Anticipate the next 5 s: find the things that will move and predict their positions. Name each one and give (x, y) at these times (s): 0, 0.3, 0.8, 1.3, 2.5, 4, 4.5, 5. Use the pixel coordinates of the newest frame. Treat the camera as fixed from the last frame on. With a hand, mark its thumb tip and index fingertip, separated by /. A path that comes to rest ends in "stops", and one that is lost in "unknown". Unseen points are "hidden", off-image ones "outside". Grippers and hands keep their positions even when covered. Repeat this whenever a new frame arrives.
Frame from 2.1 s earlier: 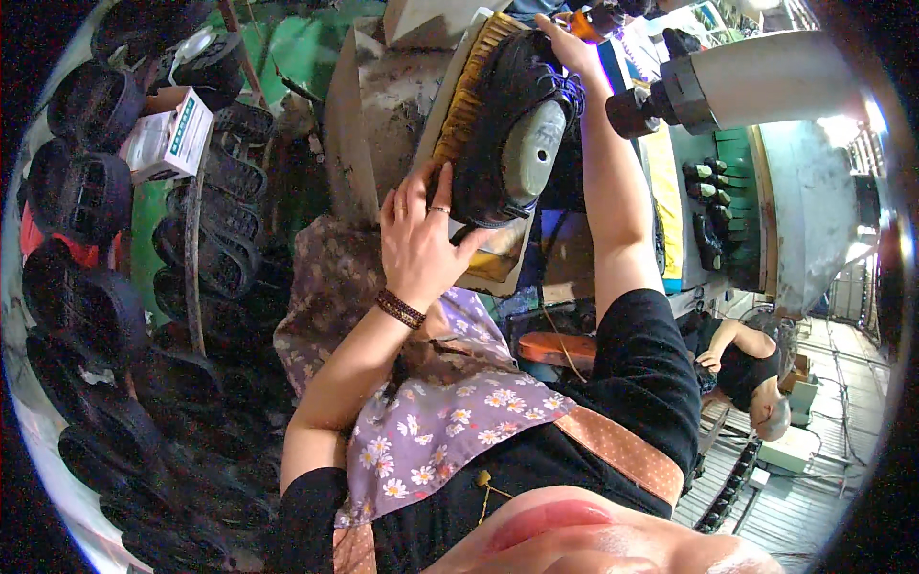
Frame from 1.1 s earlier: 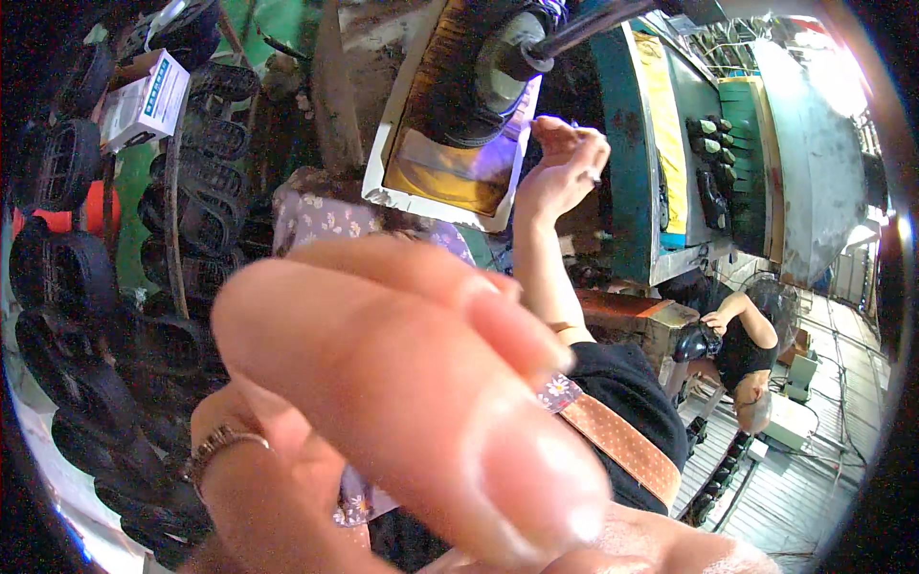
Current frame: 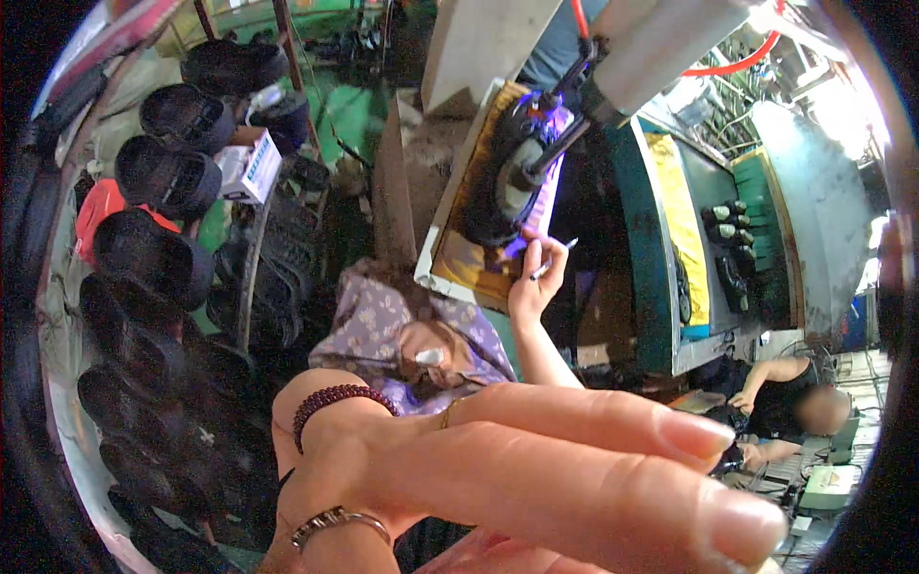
black leather shoe upper on a last: (523, 165) (523, 165) (523, 165) (523, 165) (494, 165) (526, 158) (430, 162) (470, 149)
black rubber sole: (485, 201) (485, 201) (485, 201) (485, 201) (503, 222) (517, 192) (463, 209) (480, 198)
silver marking pen: (553, 260) (550, 259) (566, 254) (573, 245) (567, 270) (630, 260) (544, 231) (503, 147)
yellow padded turntable with white rim: (481, 208) (481, 208) (481, 208) (489, 230) (506, 225) (479, 210) (454, 246) (495, 195)
left hand: outside outside (445, 199)/(426, 169) (427, 221)/(419, 211) (477, 246)/(486, 243) (514, 244)/(538, 246) (464, 259)/(429, 210) (462, 253)/(441, 208)
right hand: (533, 243)/(536, 239) (536, 240)/(533, 238) (589, 259)/(573, 229) (573, 225)/(566, 217) (561, 255)/(558, 247) (611, 222)/(605, 218) (542, 217)/(548, 209) (470, 198)/(492, 182)

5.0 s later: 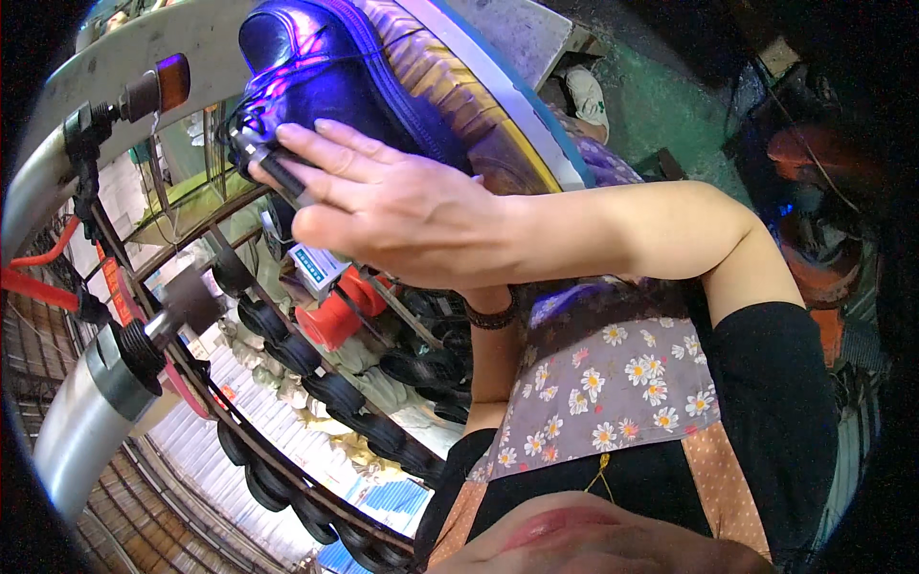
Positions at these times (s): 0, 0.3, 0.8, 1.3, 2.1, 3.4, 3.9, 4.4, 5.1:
black leather shoe upper on a last: (330, 108) (330, 129) (327, 40) hidden hidden hidden hidden hidden hidden
black rubber sole: (409, 103) (412, 107) (382, 90) (349, 73) (369, 53) (362, 60) (362, 60) (362, 60) (379, 52)
black leather shoe upper on a last: hidden hidden hidden hidden hidden (385, 345) (442, 236) (417, 201) (570, 136)
silver marking pen: (280, 172) (256, 222) (402, 51) hidden hidden (515, 262) (518, 239) (526, 202) hidden
left hand: (456, 184)/(390, 178) (448, 197)/(388, 185) (431, 158)/(389, 135) (478, 133)/(373, 159) (479, 88)/(383, 112) (479, 280)/(423, 208) (412, 275)/(446, 198) (343, 247)/(398, 150) (332, 40)/(341, 34)
right hand: (341, 237)/(321, 217) (311, 264)/(299, 242) (352, 141)/(374, 68) unknown

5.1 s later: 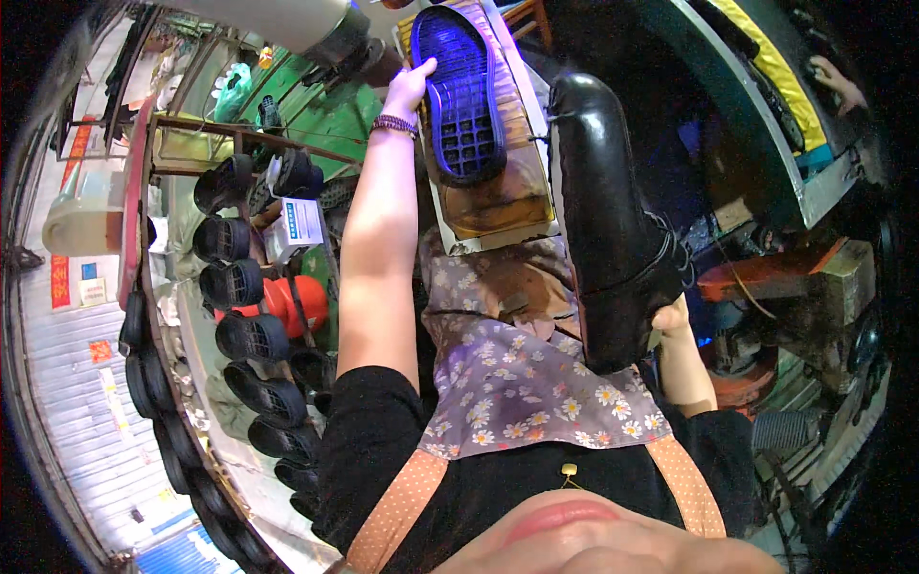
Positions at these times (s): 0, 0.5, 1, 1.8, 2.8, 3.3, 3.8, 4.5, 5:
black rubber sole: (459, 93) (415, 169) (406, 200) (438, 253) (605, 209) (583, 287) (522, 251) (563, 303) (556, 161)
black leather shoe upper on a last: (610, 222) (580, 232) (478, 259) (479, 292) (634, 276) (597, 263) (566, 270) (588, 336) (520, 137)
left hand: (441, 58)/(446, 59) (325, 168)/(355, 114) (440, 293)/(384, 207) (485, 305)/(454, 237) (507, 273)/(533, 258) (563, 288)/(530, 246) (530, 298)/(512, 250) (507, 400)/(480, 324) (433, 248)/(491, 238)
right hand: (654, 325)/(631, 242) (639, 322)/(620, 245) (560, 344)/(570, 231) (572, 365)/(563, 278) (669, 228)/(676, 174) (673, 258)/(656, 249) (665, 286)/(657, 271) (640, 321)/(655, 273) (481, 21)/outside

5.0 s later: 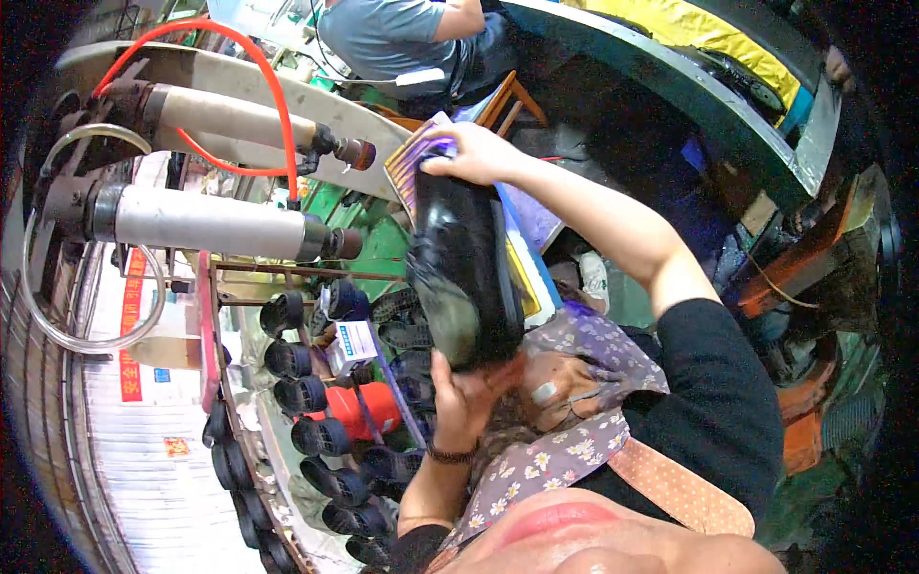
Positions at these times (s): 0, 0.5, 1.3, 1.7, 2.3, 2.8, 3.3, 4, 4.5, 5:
black rubber sole: (505, 265) (473, 238) (468, 262) (472, 263) (472, 263) (472, 263) (472, 263) (443, 267) (477, 280) (459, 252)
black leather shoe upper on a last: (457, 265) (425, 227) (427, 256) (429, 252) (429, 252) (429, 252) (429, 252) (422, 241) (432, 255) (426, 231)
silver marking pen: hidden (473, 193) (506, 255) (519, 245) (517, 203) (503, 215) (498, 255) (530, 227) (511, 251) (552, 185)
yellow padded turntable with white rim: (510, 251) (510, 251) (510, 251) (510, 251) (509, 276) (500, 293) (491, 294) (455, 285) (491, 286) (479, 261)
left hand: (431, 353)/(486, 336) (413, 281)/(447, 284) (455, 300)/(436, 295) (461, 295)/(441, 291) (441, 310)/(436, 302) (435, 331)/(433, 316) (428, 328)/(437, 309) (502, 303)/(527, 261) (409, 353)/(409, 332) (518, 319)/(535, 273)
right hand: (425, 174)/(423, 143) (446, 198)/(449, 183) (483, 290)/(480, 229) (491, 270)/(492, 223) (499, 191)/(493, 189) (491, 204)/(479, 208) (484, 246)/(479, 243) (521, 212)/(515, 213) (495, 242)/(487, 238) (530, 179)/(527, 179)

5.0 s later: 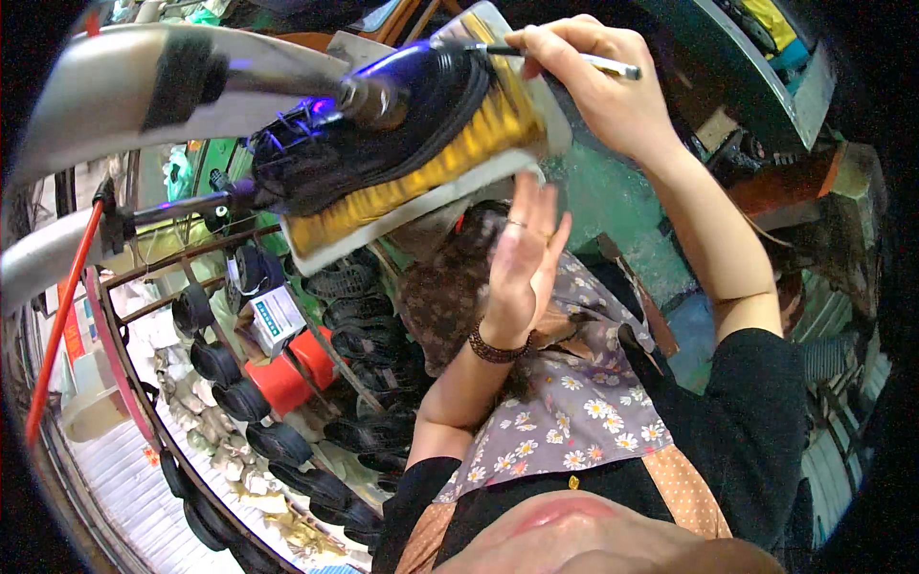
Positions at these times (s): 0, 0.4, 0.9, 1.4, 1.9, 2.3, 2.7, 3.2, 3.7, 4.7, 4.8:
black rubber sole: (409, 155) (387, 163) (394, 141) (370, 103) (356, 131) (357, 136) (345, 135) (351, 113) stops
black leather shoe upper on a last: (359, 129) (332, 158) (331, 164) (320, 129) (645, 32) hidden outside outside hidden hidden hidden
black leather shoe upper on a last: hidden hidden hidden hidden hidden hidden hidden hidden hidden (531, 327) (436, 382)
silver marking pen: (560, 57) (445, 179) (337, 180) (351, 187) hidden hidden hidden hidden hidden hidden hidden
yellow padded turntable with white rim: (438, 165) (427, 175) (383, 146) stops
left hand: (514, 246)/(516, 176) (414, 249)/(290, 285) (372, 265)/(365, 199) (424, 203)/(327, 224) (441, 199)/(317, 228) (441, 207)/(319, 231) (416, 196)/(325, 208) (428, 571)/(538, 524) outside outside outside
right hand: (530, 46)/(516, 48) (424, 168)/(421, 161) (345, 272)/(335, 222) (340, 247)/(349, 197) (733, 59)/(703, 40) unknown

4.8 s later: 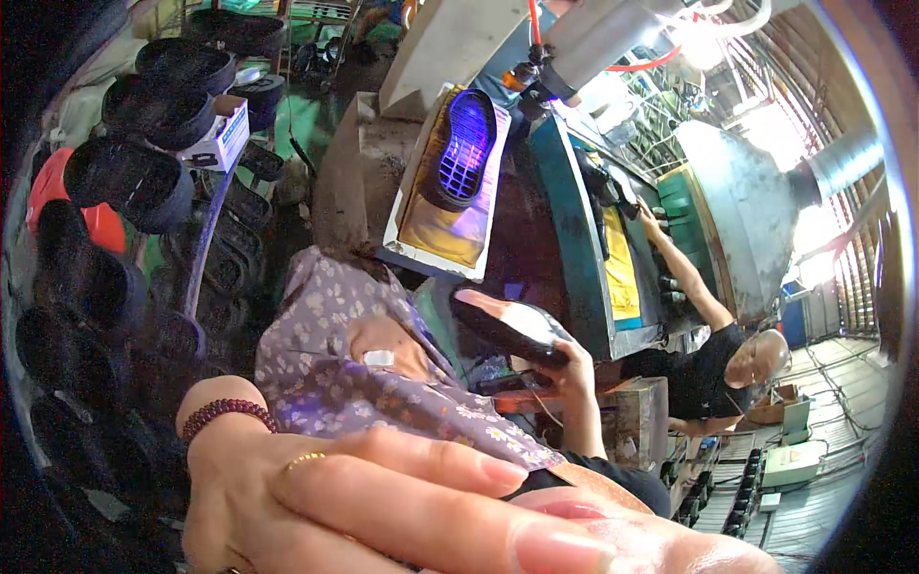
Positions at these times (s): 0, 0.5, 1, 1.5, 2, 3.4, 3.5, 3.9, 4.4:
black leather shoe upper on a last: (513, 326) (452, 286) (450, 233) (440, 248) (435, 254) (438, 260) (443, 259) (476, 270) (509, 300)
silver marking pen: hidden hidden hidden hidden (484, 348) (477, 339) (479, 340) (478, 332) (477, 323)
left hand: outside (528, 559)/(437, 565) (547, 397)/(503, 360) (526, 277)/(479, 235) (517, 290)/(482, 211) (367, 151)/(395, 228) (336, 158)/(371, 208) (228, 237)/(350, 30) (410, 336)/(404, 252)
right hand: (558, 343)/(550, 328) (510, 337)/(509, 314) (492, 349)/(490, 313) (462, 359)/(456, 318) stops

